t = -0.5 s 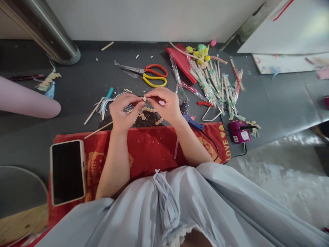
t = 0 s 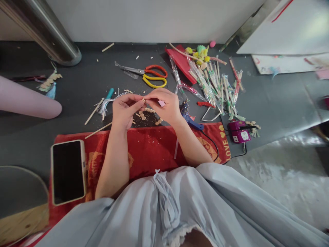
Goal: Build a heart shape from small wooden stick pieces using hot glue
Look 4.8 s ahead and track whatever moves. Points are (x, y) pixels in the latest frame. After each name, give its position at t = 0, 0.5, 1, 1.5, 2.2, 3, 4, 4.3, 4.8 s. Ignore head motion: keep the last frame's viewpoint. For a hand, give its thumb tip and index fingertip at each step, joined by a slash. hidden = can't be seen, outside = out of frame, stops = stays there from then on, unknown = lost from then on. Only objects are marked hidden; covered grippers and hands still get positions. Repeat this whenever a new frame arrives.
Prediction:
small cluster of glued wooden stick pieces: (143, 100) (143, 100) (145, 103) (137, 96) (140, 99) (145, 102) (144, 107) (145, 103) (145, 103)
left hand: (146, 102)/(142, 99) (145, 103)/(143, 99) (149, 104)/(144, 100) (139, 96)/(135, 95) (142, 99)/(138, 96) (147, 100)/(144, 101) (147, 104)/(143, 106) stops
right hand: (146, 100)/(142, 100) (145, 102)/(142, 101) (158, 96)/(157, 100) (179, 90)/(175, 95) (169, 90)/(170, 92) (146, 104)/(143, 103) (155, 102)/(149, 92) (190, 110)/(191, 107) (190, 123)/(191, 117)

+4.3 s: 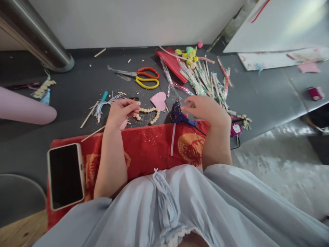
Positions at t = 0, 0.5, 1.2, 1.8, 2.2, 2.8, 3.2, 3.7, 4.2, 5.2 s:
blue hot glue gun: (179, 115) (179, 114) (179, 98) (170, 103) (171, 103) (170, 103) (172, 102) (170, 103) (183, 103) (174, 116)
left hand: (140, 103)/(136, 105) (140, 103)/(136, 104) (144, 104)/(138, 106) (143, 104)/(139, 105) (146, 108)/(140, 105) (145, 108)/(140, 105) (145, 108)/(140, 105) (146, 107)/(140, 106) (144, 105)/(139, 105) (145, 111)/(142, 110)
right hand: (183, 108)/(183, 105) (184, 120)/(184, 115) (171, 109)/(172, 110) (170, 112)/(166, 119) (170, 112)/(169, 121) (169, 112)/(171, 121) (170, 112)/(171, 121) (169, 113)/(170, 122) (176, 113)/(176, 116) (155, 90)/(154, 92)

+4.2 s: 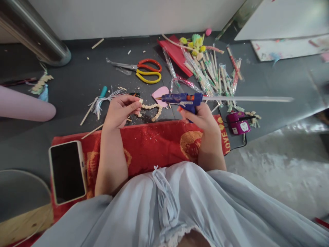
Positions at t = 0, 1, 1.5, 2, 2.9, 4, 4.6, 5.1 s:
blue hot glue gun: (186, 100) (185, 110) stops
tiny cut wooden stick piece: (144, 51) (144, 51) (144, 51) (144, 51) hidden (146, 94) (145, 99) (145, 99)
left hand: (144, 102)/(139, 102) (145, 109)/(142, 107) (143, 107)/(142, 107) (143, 108)/(142, 108) (142, 108)/(142, 108) (142, 103)/(139, 103) (142, 101)/(138, 102) (142, 101)/(139, 100)
right hand: (179, 111)/(179, 113) (156, 85)/(155, 88) (139, 86)/(139, 89) (138, 88)/(139, 90) (145, 54)/(144, 53) (142, 95)/(145, 94) (148, 100)/(142, 94) (150, 100)/(144, 98)

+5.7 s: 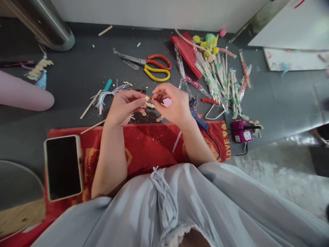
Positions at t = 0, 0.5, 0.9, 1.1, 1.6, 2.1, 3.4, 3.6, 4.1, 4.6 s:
small cluster of glued wooden stick pieces: (147, 98) (149, 101) (150, 102) (150, 103) (150, 101) (150, 100) (153, 105) stops
left hand: (150, 99)/(146, 99) (152, 101)/(147, 102) (152, 103)/(147, 104) (153, 104)/(146, 105) (154, 105)/(147, 104) (153, 102)/(146, 99) (156, 107)/(150, 107) (154, 105)/(150, 105) stops
right hand: (154, 100)/(152, 96) (155, 101)/(152, 101) (155, 101)/(154, 103) (154, 102)/(156, 104) (154, 101)/(155, 104) (150, 101)/(148, 99) (152, 107)/(146, 104) (153, 107)/(149, 103) stops

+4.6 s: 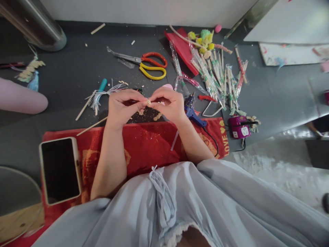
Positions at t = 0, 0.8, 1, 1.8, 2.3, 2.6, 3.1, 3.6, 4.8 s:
small cluster of glued wooden stick pieces: (149, 102) (148, 99) (147, 98) (148, 99) (146, 97) (146, 97) (146, 98) (126, 84) (90, 79)
left hand: (151, 104)/(146, 103) (151, 103)/(144, 99) (151, 104)/(143, 96) (150, 102)/(143, 97) (150, 101)/(143, 94) (150, 101)/(143, 93) (151, 101)/(144, 95) (126, 79)/(124, 79) (86, 76)/(89, 76)
right hand: (147, 107)/(147, 102) (147, 104)/(147, 95) (148, 103)/(147, 97) (147, 104)/(148, 100) (148, 101)/(154, 99) (148, 99)/(152, 100) (146, 99)/(147, 99) (158, 88)/(161, 95) (201, 74)/(200, 78)

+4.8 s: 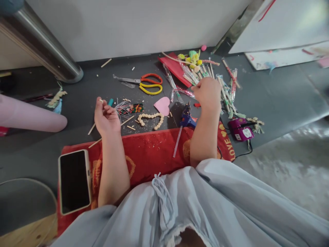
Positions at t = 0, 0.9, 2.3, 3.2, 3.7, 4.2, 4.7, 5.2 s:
small cluster of glued wooden stick pieces: (101, 100) (127, 101) (114, 98) (138, 104) (138, 104) (139, 105) (135, 103) (136, 103)
left hand: (98, 98)/(100, 99) (129, 98)/(125, 98) (112, 96)/(109, 97) (141, 107)/(135, 102) (140, 106)/(137, 104) (141, 106)/(136, 107) (138, 104)/(132, 105) (137, 105)/(133, 104)
right hand: (193, 86)/(193, 89) (150, 95)/(149, 95) (168, 86)/(169, 90) (138, 103)/(138, 105) (138, 103)/(139, 104) (137, 103)/(139, 106) (135, 106)/(134, 103) (135, 106)/(134, 104)

